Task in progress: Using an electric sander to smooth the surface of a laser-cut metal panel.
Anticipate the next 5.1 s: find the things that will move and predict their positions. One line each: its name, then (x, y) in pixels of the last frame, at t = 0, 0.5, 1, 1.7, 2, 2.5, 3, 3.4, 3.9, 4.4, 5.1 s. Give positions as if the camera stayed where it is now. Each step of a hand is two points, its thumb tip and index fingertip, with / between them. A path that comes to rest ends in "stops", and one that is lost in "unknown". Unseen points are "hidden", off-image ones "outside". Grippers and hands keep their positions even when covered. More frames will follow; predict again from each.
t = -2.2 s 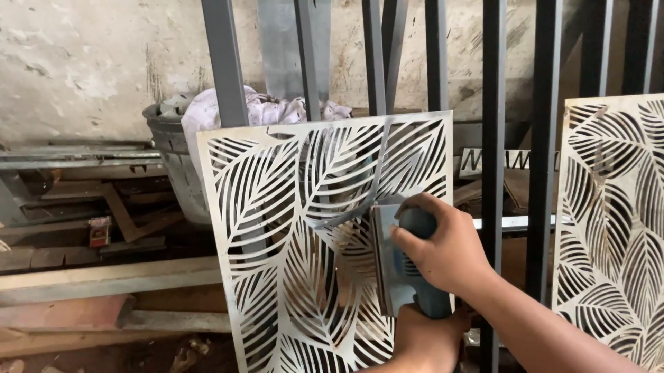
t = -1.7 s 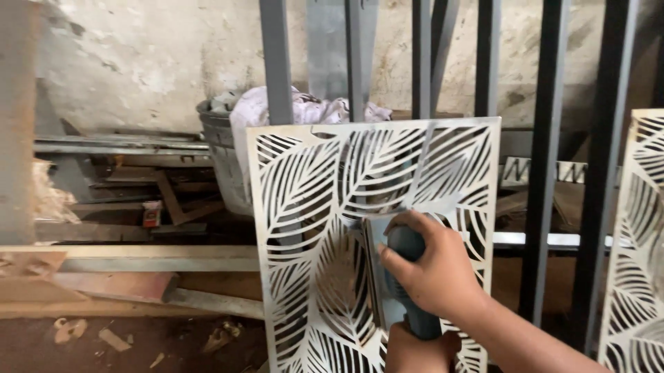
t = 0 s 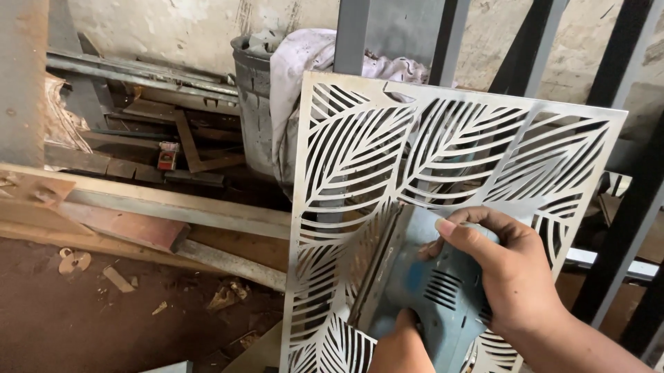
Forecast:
blue-grey electric sander: (425, 282) (421, 283) (419, 279) (415, 282) (414, 274) (424, 265) (493, 243) (515, 241) (530, 240) (510, 231) (519, 238)
right hand: (443, 222)/(442, 231) (436, 222)/(442, 232) (435, 218)/(439, 227) (430, 223)/(431, 233) (427, 215)/(429, 225) (420, 241)/(428, 242) (506, 214)/(537, 206) (484, 277)/(585, 223) (515, 292)/(601, 196) (503, 285)/(573, 194) (507, 287)/(576, 209)

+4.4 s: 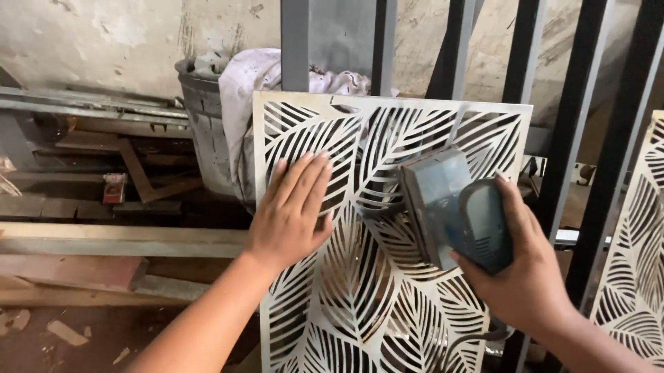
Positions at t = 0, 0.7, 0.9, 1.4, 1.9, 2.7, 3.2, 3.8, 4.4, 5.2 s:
blue-grey electric sander: (459, 213) (467, 218) (450, 222) (440, 223) (555, 201) (534, 198) (533, 197) (509, 197) (454, 195) (428, 210)
left hand: (334, 212)/(331, 165) (346, 229)/(336, 175) (346, 230)/(336, 176) (344, 230)/(338, 178) (398, 264)/(404, 213) (406, 272)/(415, 215) (419, 250)/(444, 198) (400, 246)/(406, 189) (351, 234)/(349, 174) (329, 216)/(306, 152)
right hand: (459, 262)/(503, 174) (463, 264)/(508, 187) (456, 273)/(483, 202) (447, 270)/(469, 204) (543, 220)/(625, 155) (524, 224)/(591, 158) (524, 223)/(591, 157) (506, 230)/(552, 162) (454, 237)/(484, 169) (435, 252)/(443, 188)

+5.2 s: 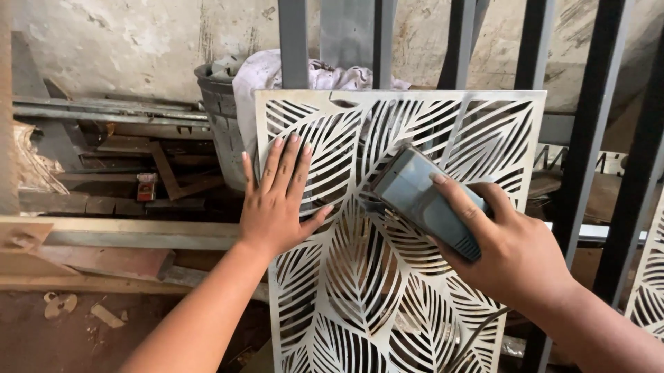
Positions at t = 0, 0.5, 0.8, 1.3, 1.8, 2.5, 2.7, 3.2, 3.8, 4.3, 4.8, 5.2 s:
blue-grey electric sander: (427, 201) (414, 215) (413, 206) (432, 199) (412, 219) (414, 217) (405, 212) (400, 191) (400, 203) (397, 186) (398, 206) (394, 225)
left hand: (331, 208)/(308, 147) (333, 205)/(311, 144) (420, 263)/(407, 208) (445, 226)/(440, 199) (432, 237)/(411, 218) (435, 238)/(418, 214) (427, 236)/(409, 213) (417, 215)/(401, 195) (421, 225)/(404, 204) (421, 210)/(406, 187) (417, 229)/(409, 210) (412, 234)/(392, 222)
right hand: (436, 244)/(441, 178) (441, 270)/(426, 200) (435, 253)/(441, 181) (464, 254)/(455, 172) (449, 270)/(416, 204) (446, 268)/(418, 196) (439, 263)/(409, 194) (429, 239)/(405, 161) (431, 251)/(403, 172) (424, 230)/(405, 146) (423, 255)/(400, 173) (437, 267)/(399, 191)

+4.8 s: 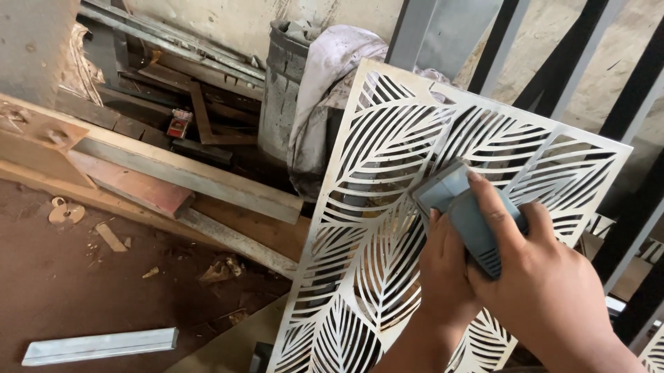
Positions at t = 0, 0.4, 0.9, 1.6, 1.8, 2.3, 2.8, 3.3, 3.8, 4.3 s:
blue-grey electric sander: (465, 210) (452, 228) (449, 232) (440, 227) (454, 231) (445, 233) (443, 231) (452, 233) stops
left hand: (483, 237)/(477, 217) (475, 240)/(456, 223) (477, 245)/(456, 226) (471, 237)/(448, 214) (478, 243)/(457, 225) (474, 245)/(448, 224) (468, 243)/(449, 227) (477, 247)/(455, 230) (479, 241)/(456, 219) (480, 241)/(456, 223)
right hand: (472, 265)/(476, 178) (479, 281)/(465, 196) (479, 283)/(461, 199) (469, 276)/(450, 192) (485, 283)/(471, 195) (475, 284)/(456, 201) (473, 278)/(457, 196) (483, 285)/(468, 195) (478, 279)/(465, 189) (476, 277)/(464, 192)

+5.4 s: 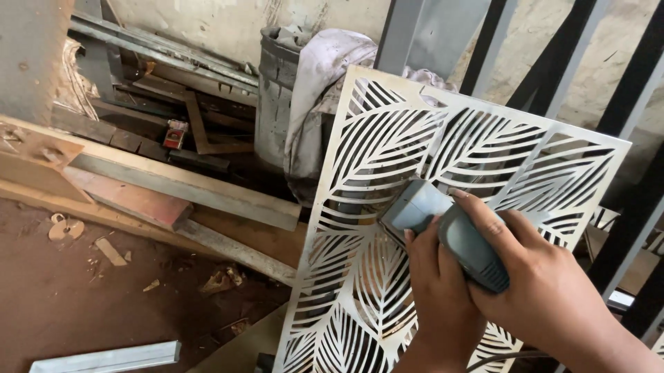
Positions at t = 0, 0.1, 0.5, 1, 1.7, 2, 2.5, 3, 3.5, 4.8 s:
blue-grey electric sander: (446, 230) (446, 229) (448, 235) (448, 227) (452, 249) (456, 259) stops
left hand: (477, 245)/(453, 224) (479, 245)/(453, 222) (481, 249)/(456, 225) (477, 240)/(455, 221) (487, 262)/(459, 240) (485, 273)/(463, 252) (483, 267)/(459, 246) (486, 264)/(463, 239) stops
right hand: (474, 280)/(461, 193) (478, 281)/(461, 189) (478, 283)/(463, 196) (472, 280)/(463, 189) (484, 297)/(465, 205) (485, 304)/(464, 216) stops

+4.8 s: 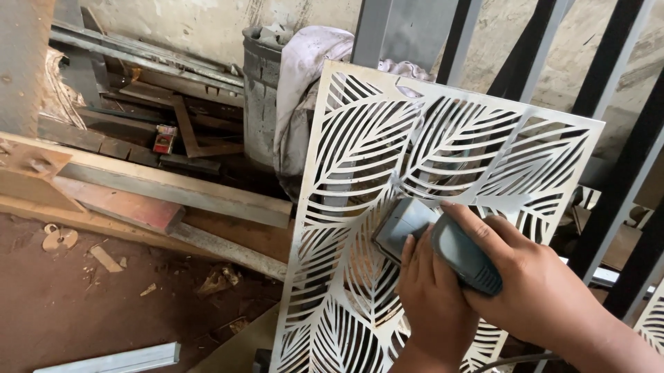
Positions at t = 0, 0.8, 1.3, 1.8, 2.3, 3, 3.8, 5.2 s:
blue-grey electric sander: (438, 243) (436, 238) (429, 231) (435, 226) (459, 208) (452, 218) (436, 231) (428, 229)
left hand: (462, 252)/(445, 230) (462, 247)/(444, 224) (456, 244)/(438, 220) (458, 238)/(444, 215) (478, 226)/(469, 198) (476, 230)/(461, 207) (463, 237)/(444, 221) (456, 235)/(434, 216)
right hand: (469, 290)/(446, 201) (472, 287)/(448, 198) (463, 278)/(442, 191) (474, 276)/(449, 194) (484, 252)/(475, 175) (479, 264)/(463, 180) (467, 278)/(442, 203) (462, 273)/(434, 192)

